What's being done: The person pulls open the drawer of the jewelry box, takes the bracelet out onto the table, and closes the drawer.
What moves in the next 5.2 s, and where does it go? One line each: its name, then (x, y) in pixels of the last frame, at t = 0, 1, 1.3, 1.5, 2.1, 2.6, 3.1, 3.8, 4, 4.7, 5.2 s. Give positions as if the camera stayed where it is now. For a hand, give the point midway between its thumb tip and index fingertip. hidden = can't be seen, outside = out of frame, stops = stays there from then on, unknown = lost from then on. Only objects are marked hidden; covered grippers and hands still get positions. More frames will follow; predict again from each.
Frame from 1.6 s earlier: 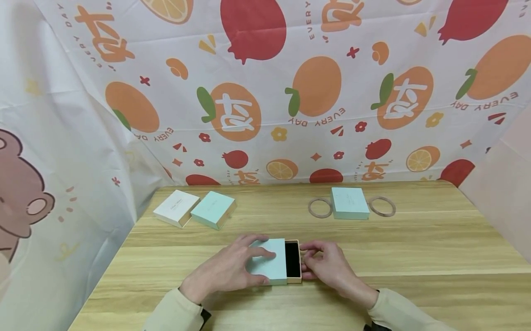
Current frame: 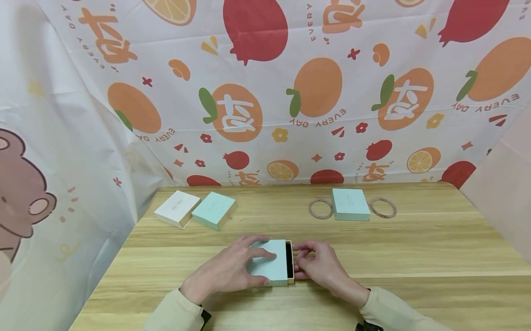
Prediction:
mint green jewelry box: (271, 262) (270, 261) (271, 261) (270, 262) (270, 262) (274, 253) (285, 226) (289, 213) (289, 213) (292, 208) (291, 208)
right hand: (280, 257) (274, 257) (274, 258) (275, 258) (312, 258) (321, 258) (324, 256) stops

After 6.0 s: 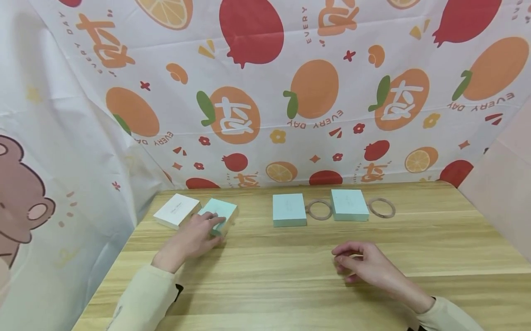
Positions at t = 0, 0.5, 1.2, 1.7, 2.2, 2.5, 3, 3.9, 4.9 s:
mint green jewelry box: (217, 215) (225, 235) (241, 256) (241, 256) (246, 262) (253, 265) (267, 270) (278, 273) (278, 272)
left hand: (210, 230) (216, 247) (229, 266) (231, 267) (237, 273) (244, 278) (258, 282) (268, 284) (264, 283)
right hand: (321, 259) (320, 261) (319, 261) (319, 262) (317, 262) (314, 261) (302, 262) (292, 269) (282, 270)

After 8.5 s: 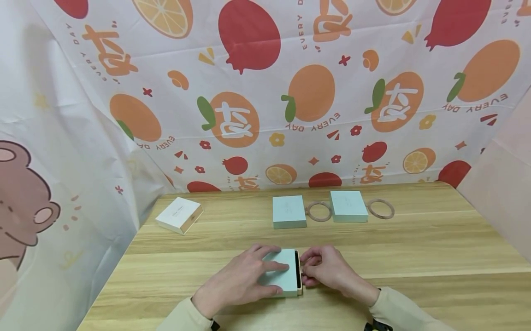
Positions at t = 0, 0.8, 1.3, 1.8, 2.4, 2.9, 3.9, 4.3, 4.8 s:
right hand: (287, 268) (290, 269) (291, 269) (292, 269) (294, 269) (296, 268) (299, 269) (300, 268) (304, 269)

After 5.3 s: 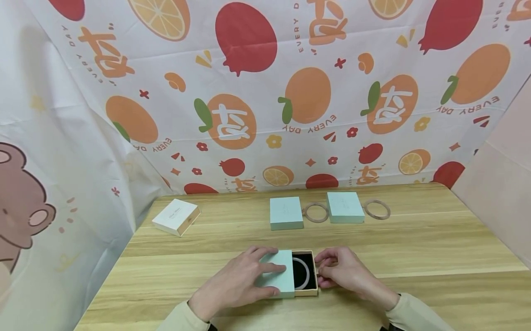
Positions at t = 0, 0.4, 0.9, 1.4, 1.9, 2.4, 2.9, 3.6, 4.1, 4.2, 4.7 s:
pale translucent bangle bracelet: (298, 273) (298, 273) (298, 273) (298, 273) (298, 273) (298, 273) (298, 273) (313, 273) (311, 275) (312, 276) (319, 272)
right hand: (303, 269) (306, 269) (310, 269) (315, 268) (321, 268) (322, 256) (308, 261) (305, 266) (305, 265) (306, 264) (309, 260)

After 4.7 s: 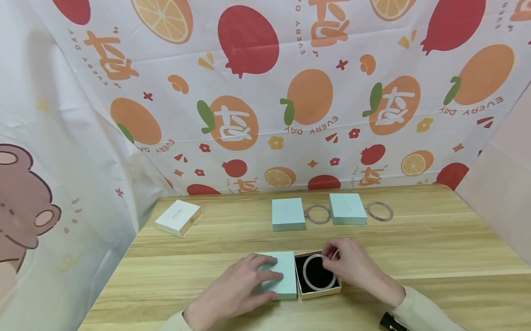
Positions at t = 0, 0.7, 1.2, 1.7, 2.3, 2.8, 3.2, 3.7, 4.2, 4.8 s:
pale translucent bangle bracelet: (319, 272) (322, 268) (317, 246) (305, 237) (285, 234) (274, 235) (262, 232) (255, 225) (256, 226) (253, 222)
right hand: (311, 261) (315, 258) (312, 238) (299, 229) (278, 228) (265, 229) (250, 225) (244, 217) (245, 220) (249, 226)

